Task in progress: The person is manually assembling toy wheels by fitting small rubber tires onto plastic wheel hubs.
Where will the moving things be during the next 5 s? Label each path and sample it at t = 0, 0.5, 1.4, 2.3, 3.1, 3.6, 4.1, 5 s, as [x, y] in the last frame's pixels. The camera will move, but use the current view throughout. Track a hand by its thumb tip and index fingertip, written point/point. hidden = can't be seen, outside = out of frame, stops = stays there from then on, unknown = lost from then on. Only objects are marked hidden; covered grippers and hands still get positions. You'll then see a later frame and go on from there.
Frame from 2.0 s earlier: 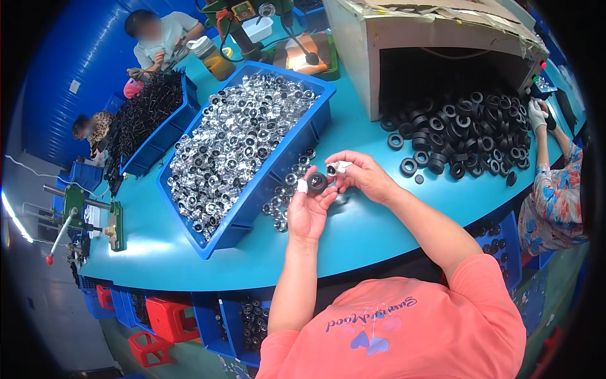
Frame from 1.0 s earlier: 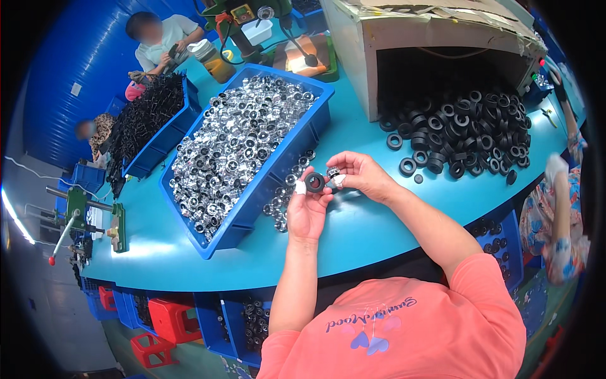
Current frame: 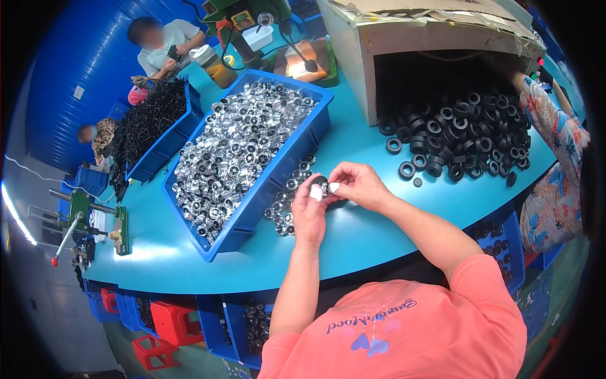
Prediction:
black rubber tire: [319, 185] [315, 185] [315, 185] [323, 186] [321, 184] [329, 182] [333, 182] [334, 182]
left hand: [318, 188]/[320, 175] [320, 188]/[316, 173] [321, 188]/[316, 175] [329, 188]/[325, 174] [323, 184]/[321, 174] [328, 190]/[323, 168] [333, 195]/[326, 172] [328, 194]/[324, 172]

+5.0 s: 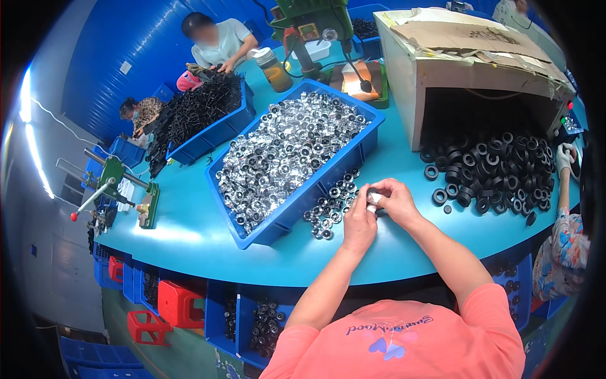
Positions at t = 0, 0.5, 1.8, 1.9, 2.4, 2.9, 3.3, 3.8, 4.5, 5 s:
black rubber tire: [373, 197] [369, 199] [372, 201] [371, 201] [370, 199] [363, 198] [362, 198] [364, 202] [366, 203] [354, 208]
chrome wheel hub: [373, 198] [370, 199] hidden hidden hidden hidden hidden hidden [366, 203] [354, 208]
left hand: [365, 207]/[365, 186] [368, 208]/[363, 185] [374, 210]/[368, 189] [372, 211]/[368, 190] [378, 208]/[368, 186] [366, 200]/[363, 187] [362, 198]/[362, 188] [374, 210]/[365, 188] [375, 209]/[368, 191] [358, 224]/[348, 205]

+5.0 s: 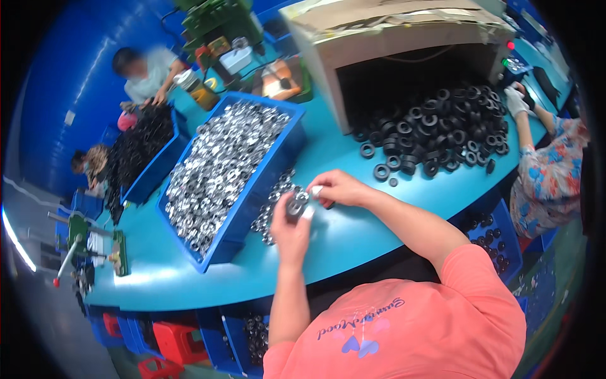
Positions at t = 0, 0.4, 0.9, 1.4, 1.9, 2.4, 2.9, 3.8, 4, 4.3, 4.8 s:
black rubber tire: hidden hidden [313, 178] [288, 203] stops
left hand: [304, 221]/[289, 206] [257, 331]/[246, 316] [298, 208]/[307, 195] [269, 202]/[284, 190] [270, 203]/[284, 190] [279, 207]/[283, 197] [270, 202]/[287, 191] [276, 202]/[291, 191] [276, 202]/[289, 191] [276, 202]/[288, 191] [276, 204]/[284, 190]
right hand: [313, 194]/[309, 194] [362, 145]/[362, 138] [327, 187]/[322, 181] [312, 201]/[302, 191] [312, 199]/[306, 185] [313, 194]/[305, 182] [309, 203]/[299, 189] [311, 199]/[301, 187] [312, 197]/[301, 184] stops

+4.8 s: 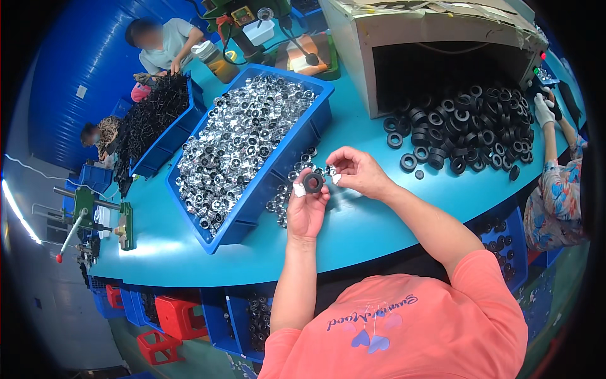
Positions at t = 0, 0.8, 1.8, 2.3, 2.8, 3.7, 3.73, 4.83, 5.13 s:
black rubber tire: [312, 183] [314, 181] [324, 176] [329, 181] [317, 177] [327, 180] [328, 179] hidden hidden
chrome wheel hub: [331, 171] [327, 178] [331, 183] [335, 186] [342, 168] hidden hidden hidden hidden
left hand: [295, 184]/[306, 170] [304, 185]/[306, 169] [322, 183]/[322, 178] [329, 190]/[329, 184] [310, 186]/[314, 179] [317, 187]/[322, 181] [317, 188]/[322, 180] [360, 184]/[360, 177] [369, 187]/[370, 179]
right hand: [335, 181]/[329, 165] [330, 190]/[324, 173] [330, 185]/[332, 184] [332, 188]/[336, 185] [340, 183]/[327, 169] [332, 193]/[325, 174] [332, 193]/[325, 174] [360, 28]/[359, 19] [362, 32]/[364, 25]

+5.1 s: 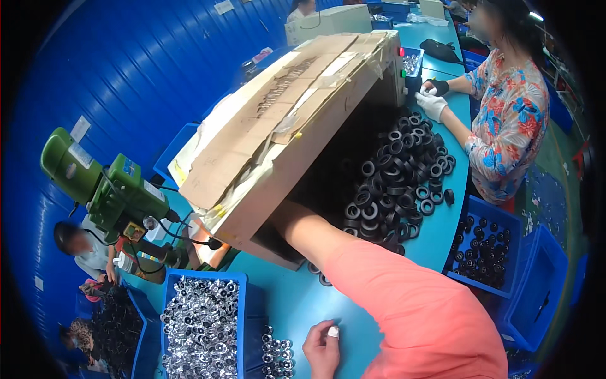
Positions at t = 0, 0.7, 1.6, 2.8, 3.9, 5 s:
chrome wheel hub: hidden hidden hidden [298, 305] [295, 318] [293, 329]
left hand: [333, 327]/[329, 321] [333, 326]/[333, 321] [329, 327]/[329, 321] [265, 348]/[270, 332] [271, 343]/[273, 329] [270, 344]/[274, 331]
right hand: [237, 187]/[236, 176] [241, 195]/[237, 181] [299, 241]/[303, 231] [296, 313]/[283, 307] [303, 327]/[286, 320] [299, 339]/[290, 325]

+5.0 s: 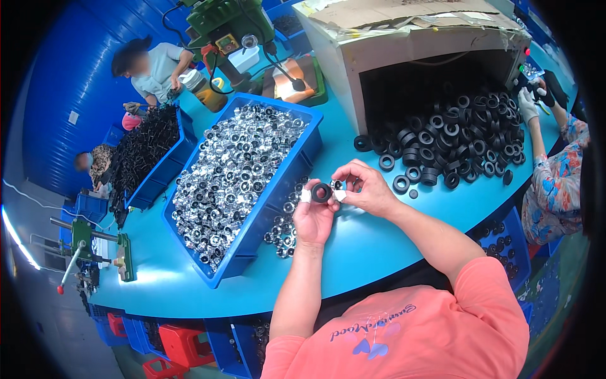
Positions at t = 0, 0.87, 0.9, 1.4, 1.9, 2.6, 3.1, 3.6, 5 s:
black rubber tire: [321, 193] [324, 191] [324, 190] [322, 190] [326, 188] [325, 191] [328, 190] [326, 189] [333, 191]
left hand: [304, 192]/[316, 181] [307, 191]/[319, 180] [307, 191]/[319, 179] [306, 191]/[319, 179] [326, 192]/[325, 178] [324, 191]/[325, 181] [331, 190]/[330, 181] [326, 189]/[326, 176] [346, 198]/[334, 179]
right hand: [336, 198]/[335, 181] [338, 196]/[335, 179] [340, 193]/[336, 177] [341, 190]/[337, 176] [338, 199]/[336, 185] [336, 200]/[332, 187] [342, 199]/[333, 186] [339, 197]/[331, 185] [339, 185]/[334, 186]

